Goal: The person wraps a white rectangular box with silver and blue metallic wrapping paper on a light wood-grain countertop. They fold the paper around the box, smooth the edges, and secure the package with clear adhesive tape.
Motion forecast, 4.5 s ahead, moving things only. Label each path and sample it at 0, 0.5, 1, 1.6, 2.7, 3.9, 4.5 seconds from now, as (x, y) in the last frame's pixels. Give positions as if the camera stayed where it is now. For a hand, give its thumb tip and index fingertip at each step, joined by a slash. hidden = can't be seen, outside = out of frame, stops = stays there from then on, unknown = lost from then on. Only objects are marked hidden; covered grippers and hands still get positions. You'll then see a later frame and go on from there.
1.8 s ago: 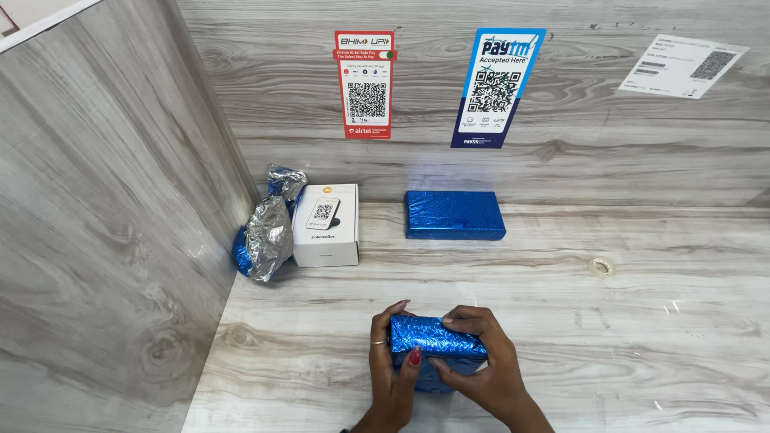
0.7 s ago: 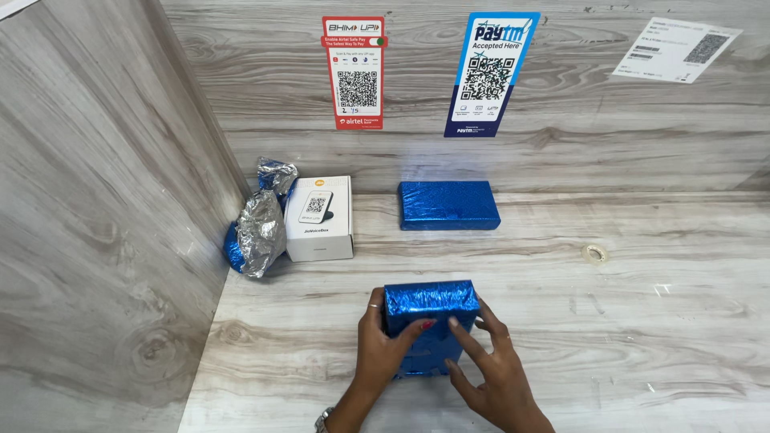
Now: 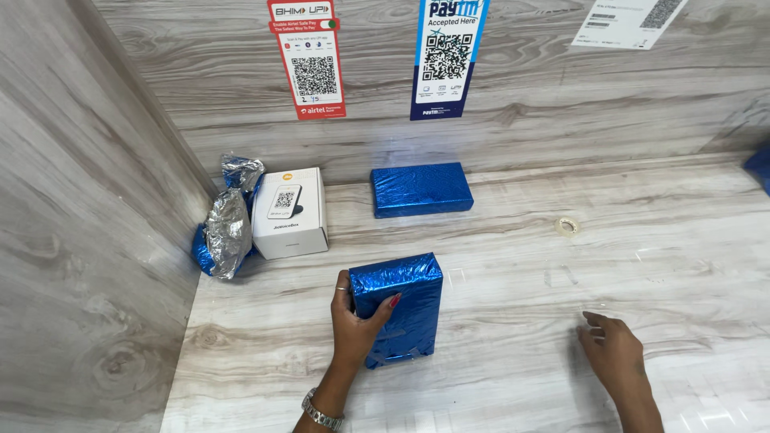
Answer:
clear tape piece: hidden hidden hidden hidden (567, 278) (425, 320) (418, 312)
left hand: (393, 297)/(373, 279) (399, 319)/(372, 296) stops
right hand: (580, 330)/(586, 313) (548, 277)/(553, 261) (565, 280)/(558, 269) (588, 290)/(578, 279) (564, 276)/(574, 275) (425, 327)/(460, 296) (418, 314)/(457, 291)

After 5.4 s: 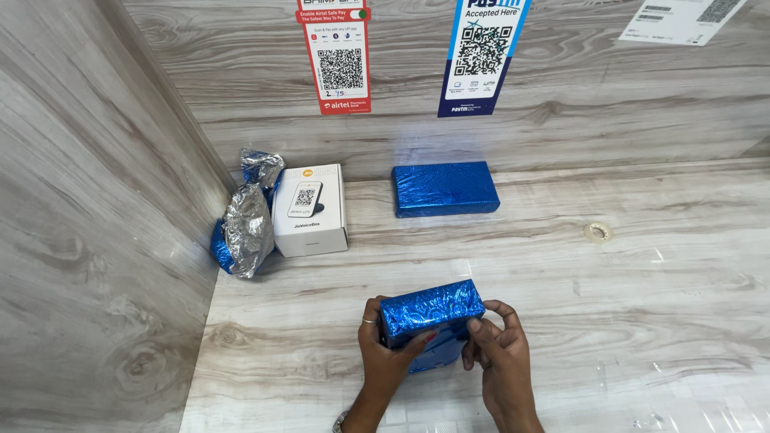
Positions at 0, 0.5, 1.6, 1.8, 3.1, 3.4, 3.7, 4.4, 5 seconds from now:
blue foil-wrapped box: (431, 321) (432, 324) (432, 328) (431, 328) (433, 334) stops
clear tape piece: hidden hidden hidden hidden (449, 381) (468, 384) (469, 381) (468, 383) (432, 394)
left hand: (431, 331)/(403, 309) (431, 335)/(403, 311) (431, 342)/(403, 317) stops
right hand: (473, 323)/(483, 306) (477, 326)/(499, 302) (606, 370)/(607, 359) (602, 370)/(611, 364) (459, 387)/(450, 376) (466, 393)/(475, 347) (476, 383)/(495, 328) (476, 381)/(515, 333) (440, 384)/(493, 334)

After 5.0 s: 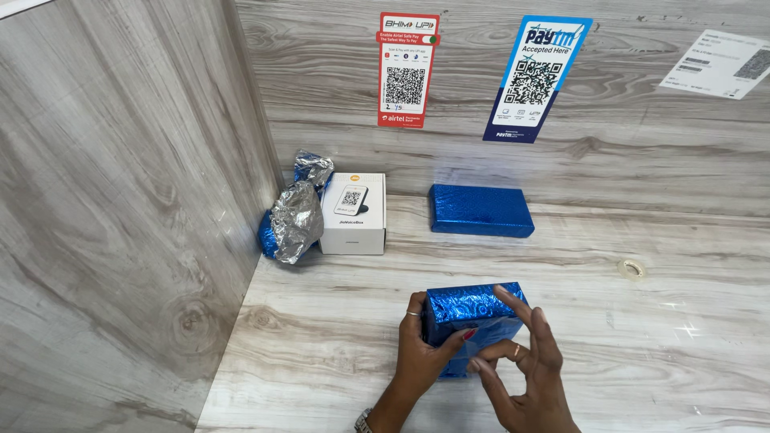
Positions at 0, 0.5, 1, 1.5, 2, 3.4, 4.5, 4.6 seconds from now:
blue foil-wrapped box: (474, 324) (468, 322) (468, 322) (466, 321) (469, 320) (467, 328) (459, 308) (464, 305)
clear tape piece: (473, 363) (461, 340) (462, 332) hidden hidden hidden hidden hidden
left hand: (468, 328)/(446, 298) (467, 326)/(445, 300) (466, 328)/(446, 295) (473, 339)/(446, 294) (473, 353)/(445, 296) (442, 347)/(434, 305) (458, 354)/(470, 306) (468, 342)/(436, 286)
right hand: (478, 361)/(538, 306) (463, 340)/(515, 271) (461, 327)/(514, 247) (459, 324)/(508, 240) (467, 328)/(532, 253) (467, 348)/(489, 323) (550, 313)/(547, 305) (543, 312)/(547, 304)

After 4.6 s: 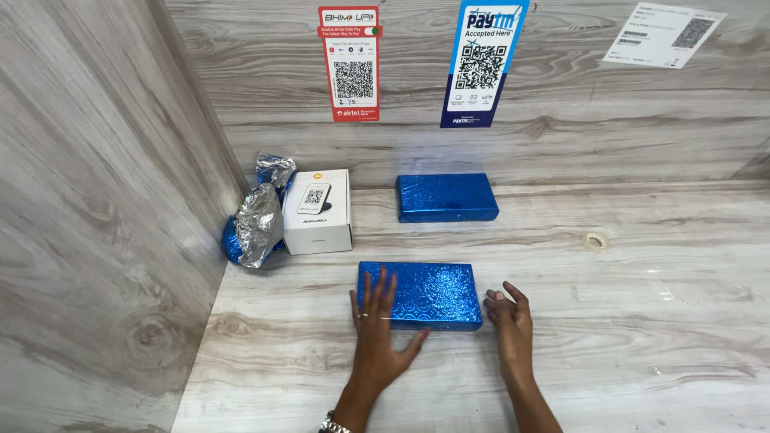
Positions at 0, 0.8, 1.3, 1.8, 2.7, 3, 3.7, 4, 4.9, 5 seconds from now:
blue foil-wrapped box: (420, 295) (430, 273) (448, 202) (442, 178) (444, 185) stops
silver and blue wrapping sheet: (257, 215) (257, 215) (257, 215) (257, 215) (257, 215) (257, 215) (242, 143) (349, 222) (427, 334) (422, 333)
left hand: (427, 330)/(390, 278) (399, 285)/(368, 259) (428, 224)/(395, 184) (428, 201)/(389, 174) (418, 196)/(387, 153) (326, 206)/(284, 168) (199, 84)/(193, 60) (430, 342)/(425, 250) (391, 410)/(381, 354) (345, 405)/(323, 354)
right hand: (501, 294)/(507, 285) (451, 306)/(493, 267) (468, 238)/(503, 202) (464, 211)/(491, 176) (466, 215)/(495, 168) (448, 229)/(453, 177) (317, 222)/(327, 131) (422, 266)/(441, 233) (458, 407)/(456, 363) (488, 415)/(483, 376)

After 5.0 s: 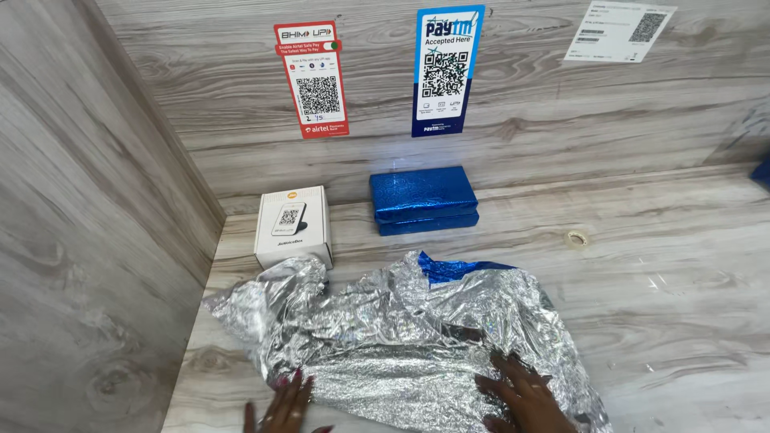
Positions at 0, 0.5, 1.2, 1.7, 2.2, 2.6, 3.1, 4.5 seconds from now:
silver and blue wrapping sheet: (411, 340) (423, 347) (418, 337) (413, 352) (459, 319) (442, 316) (423, 329) (401, 267)
left hand: (336, 424)/(310, 372) (401, 411)/(400, 369) (378, 427)/(365, 378) (300, 370)/(288, 332) (397, 418)/(373, 352) (397, 385)/(373, 331) (362, 342)/(344, 305) (315, 207)/(302, 185)
right hand: (485, 420)/(476, 379) (443, 331)/(429, 312) (434, 352)/(416, 316) (471, 394)/(478, 342) (483, 310)/(484, 281) (459, 345)/(463, 296) (467, 322)/(472, 276) (437, 202)/(426, 170)

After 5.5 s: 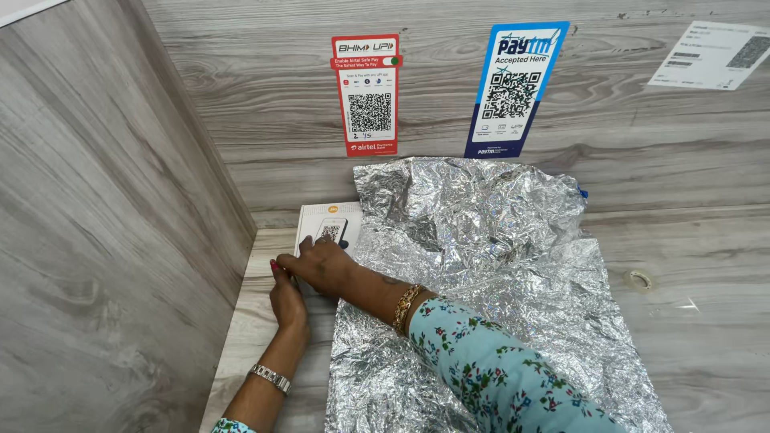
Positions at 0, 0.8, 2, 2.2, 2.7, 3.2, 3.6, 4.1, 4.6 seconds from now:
silver and blue wrapping sheet: (475, 295) (475, 295) (475, 295) (475, 295) (475, 295) (475, 295) (475, 295) (467, 322) (448, 302)
white cardboard box: (328, 241) (336, 246) (354, 350) (385, 365) (506, 430) outside outside outside outside
left hand: (274, 264)/(292, 268) (307, 248)/(316, 265) (253, 330)/(275, 272) (292, 357)/(283, 282) outside/(444, 390) outside/(449, 426) outside/(418, 398) (460, 327)/(453, 295) (434, 334)/(415, 288)
right hand: (305, 273)/(284, 259) (307, 261)/(349, 211) (383, 251)/(352, 250) (414, 249)/(388, 249) (481, 334)/(468, 352) (457, 362)/(456, 348) (459, 424)/(459, 355) (456, 426)/(458, 358) (451, 421)/(442, 352)

